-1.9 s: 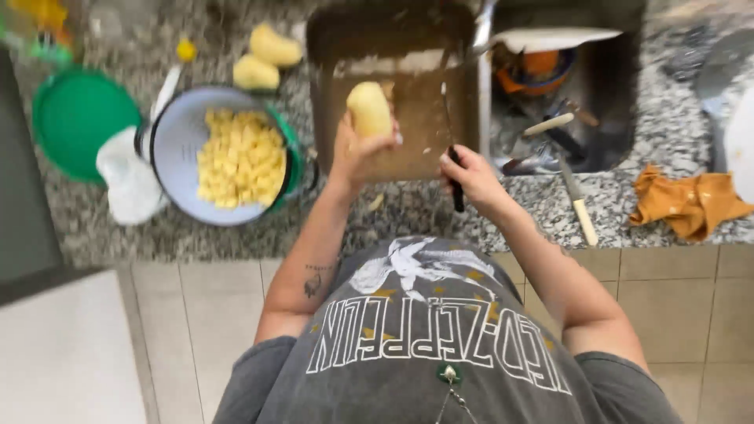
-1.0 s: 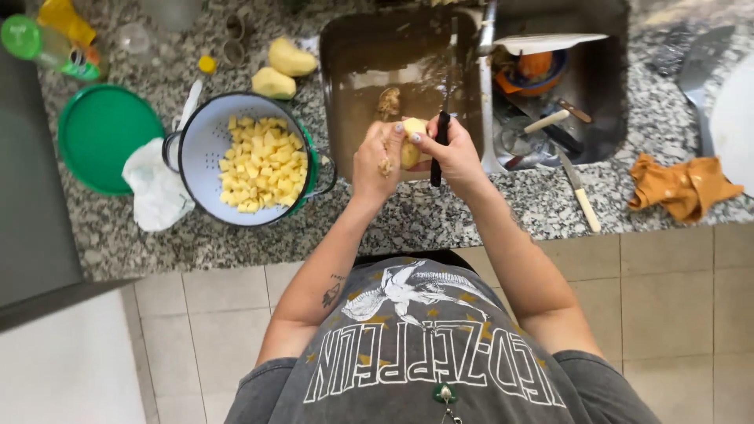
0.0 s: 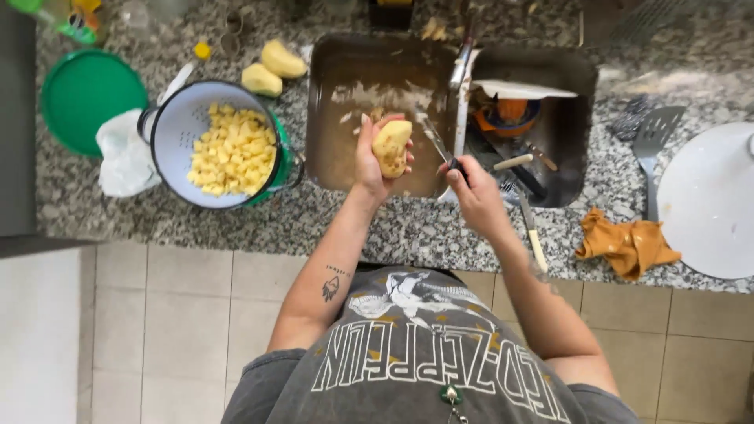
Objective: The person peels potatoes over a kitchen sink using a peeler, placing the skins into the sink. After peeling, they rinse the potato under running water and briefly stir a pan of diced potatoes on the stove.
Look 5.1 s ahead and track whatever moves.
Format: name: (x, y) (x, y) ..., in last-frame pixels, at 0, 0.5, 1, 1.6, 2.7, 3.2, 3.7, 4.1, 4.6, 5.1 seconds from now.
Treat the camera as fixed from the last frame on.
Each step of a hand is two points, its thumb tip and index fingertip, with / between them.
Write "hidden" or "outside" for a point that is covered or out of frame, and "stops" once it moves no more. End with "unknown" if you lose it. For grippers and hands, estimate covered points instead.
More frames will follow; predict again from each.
black-handled peeling knife: (448, 158) (413, 183) (425, 129) (433, 104) (403, 150) (399, 152) (400, 145) (415, 126) (430, 110) (435, 89)
peeled yellow potato: (392, 147) (390, 151) (388, 145) (382, 130) (378, 126) (379, 129) (375, 128) (374, 133) (379, 138) (380, 142)
left hand: (363, 118)/(400, 116) (361, 127)/(392, 124) (372, 121)/(392, 124) (361, 106)/(385, 114) (354, 101)/(385, 115) (361, 103)/(386, 123) (354, 105)/(380, 121) (354, 111)/(380, 128) (364, 115)/(387, 125) (364, 119)/(390, 136)
right hand: (449, 171)/(442, 169) (426, 193)/(425, 176) (438, 149)/(438, 136) (441, 123)/(445, 106) (413, 160)/(412, 145) (410, 166)/(408, 146) (416, 158)/(410, 140) (430, 138)/(427, 120) (446, 124)/(444, 103) (454, 109)/(450, 84)

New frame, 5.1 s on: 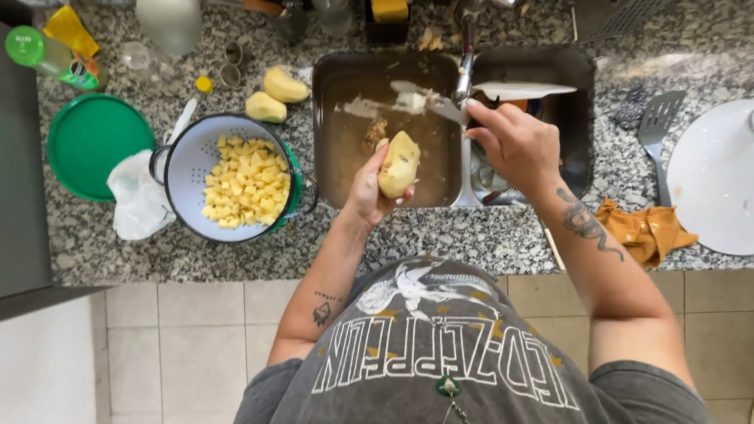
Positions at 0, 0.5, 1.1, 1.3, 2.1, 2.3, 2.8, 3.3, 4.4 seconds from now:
black-handled peeling knife: (452, 112) (447, 185) (429, 171) (425, 198) (419, 198) (439, 143) (426, 181) (437, 149) (413, 126)
peeled yellow potato: (398, 165) (386, 157) (399, 183) (395, 168) (398, 164) (401, 173) (391, 169) (398, 171) (361, 158)
left hand: (381, 144)/(406, 158) (360, 149)/(368, 132) (384, 158)/(405, 160) (373, 147)/(395, 138) (379, 145)/(394, 142) (382, 151)/(401, 152) (370, 148)/(397, 155) (375, 147)/(409, 155) (343, 141)/(369, 143)
right hand: (473, 129)/(467, 105) (447, 158)/(429, 156) (442, 191)/(438, 163) (446, 212)/(433, 195) (439, 209)/(428, 194) (465, 159)/(445, 147) (444, 197)/(436, 176) (458, 164)/(445, 152) (430, 140)/(417, 116)

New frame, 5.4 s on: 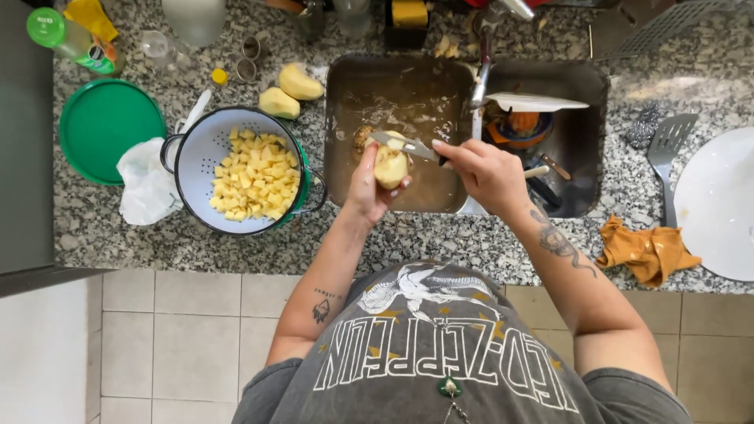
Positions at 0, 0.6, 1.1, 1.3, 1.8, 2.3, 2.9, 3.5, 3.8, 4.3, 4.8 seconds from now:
black-handled peeling knife: (428, 154) (419, 166) (448, 124) (441, 132) (430, 155) (430, 153) (443, 132) (453, 110) (425, 168) (459, 125) (413, 187)
left hand: (371, 142)/(397, 151) (365, 146)/(392, 151) (376, 146)/(399, 155) (373, 146)/(396, 154) (366, 143)/(392, 147) (379, 140)/(400, 150) (379, 145)/(403, 155) (377, 145)/(396, 153) (367, 139)/(391, 135) (377, 145)/(397, 140) (380, 141)/(399, 141)
right hand: (450, 161)/(437, 147) (443, 175)/(427, 165) (472, 140)/(456, 124) (464, 146)/(449, 130) (451, 170)/(441, 150) (454, 160)/(442, 147) (462, 150)/(451, 135) (475, 131)/(466, 114) (437, 183)/(431, 162) (474, 143)/(474, 126) (428, 197)/(423, 180)

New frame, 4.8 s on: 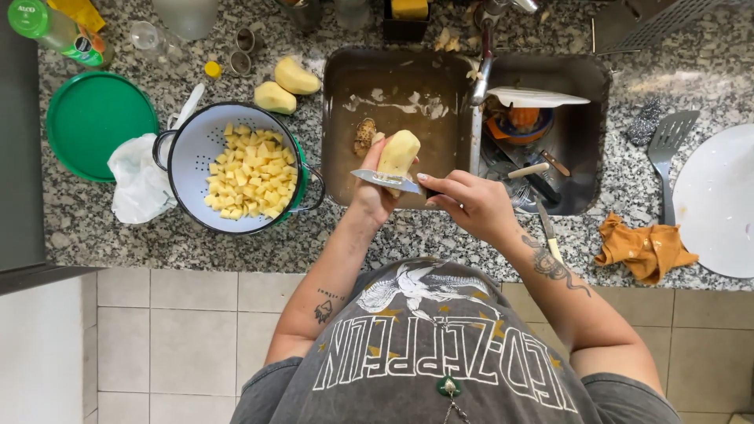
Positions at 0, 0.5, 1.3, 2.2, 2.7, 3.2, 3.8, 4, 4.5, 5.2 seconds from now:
black-handled peeling knife: (413, 187) (436, 146) (446, 151) (431, 141) (429, 145) (421, 120) (416, 132) (406, 127) (401, 121) (428, 147)
peeled yellow potato: (397, 160) (394, 163) (376, 154) (386, 141) (405, 137) (387, 134) (384, 131) (391, 133) (392, 125) (302, 45)
left hand: (379, 139)/(399, 139) (377, 142)/(395, 148) (377, 142)/(371, 141) (394, 118)/(387, 123) (384, 109)/(375, 105) (367, 113)/(387, 120) (365, 105)/(389, 108) (377, 106)/(394, 108) (372, 103)/(392, 110) (289, 40)/(266, 32)
right hand: (429, 197)/(424, 181) (455, 167)/(452, 150) (453, 163)/(450, 145) (421, 151)/(428, 146) (405, 138)/(418, 125) (399, 145)/(419, 118) (397, 158)/(417, 142) (393, 152)/(415, 143) (401, 130)/(408, 147) (430, 132)/(423, 157)

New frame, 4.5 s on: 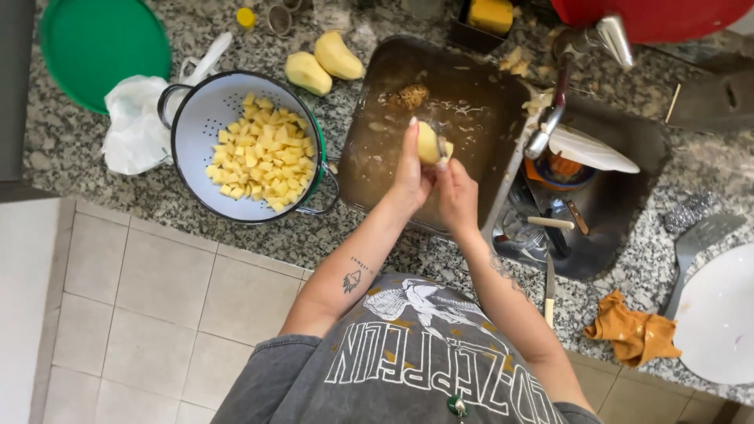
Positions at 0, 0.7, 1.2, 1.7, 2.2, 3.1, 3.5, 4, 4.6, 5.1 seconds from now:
black-handled peeling knife: (442, 151) (460, 180) (455, 172) (521, 190) (569, 224) (669, 77) (566, 135) (558, 157) (521, 195) (462, 231)
peeled yellow potato: (429, 144) (355, 20) stops
brown-skinned potato: (410, 97) (410, 97) (410, 97) (410, 97) (410, 97) (410, 97) (410, 97) (408, 97) (436, 124) (438, 172)
left hand: (416, 122)/(435, 131) (342, 15)/outside (361, 19)/outside (508, 138)/(514, 111) (554, 132)/(560, 120) (561, 60)/(574, 26) (509, 115)/(512, 101) (424, 115)/(429, 84) (452, 114)/(436, 111) (421, 160)/(436, 164)
right hand: (439, 162)/(440, 180) (467, 165)/(451, 188) (454, 187)/(456, 164) (514, 215)/(523, 205) (556, 245)/(565, 239) (675, 123)/(676, 84) (572, 162)/(565, 137) (556, 171)/(558, 139) (523, 211)/(530, 193) (473, 249)/(472, 229)

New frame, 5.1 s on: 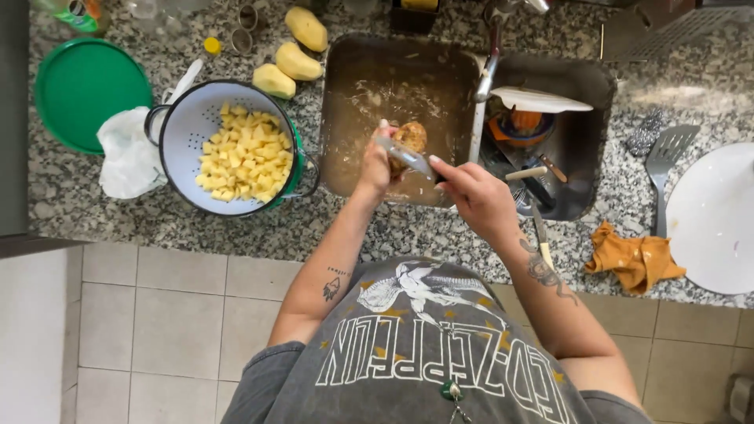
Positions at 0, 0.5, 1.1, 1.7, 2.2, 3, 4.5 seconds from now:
black-handled peeling knife: (426, 168) (462, 133) (435, 139) (448, 144) (469, 131) (447, 128) (412, 146)
brown-skinned potato: (406, 146) (405, 152) (403, 151) (406, 150) (409, 150) (392, 149) (389, 142)
left hand: (383, 125)/(398, 130) (388, 137)/(402, 147) (395, 140)/(411, 147) (395, 140)/(395, 138) (395, 159)/(399, 134) (361, 125)/(389, 141) (361, 115)/(390, 144)
right hand: (441, 184)/(434, 163) (476, 158)/(470, 140) (460, 166)/(444, 151) (471, 168)/(455, 149) (489, 153)/(483, 141) (458, 152)/(453, 132) (431, 164)/(422, 145)

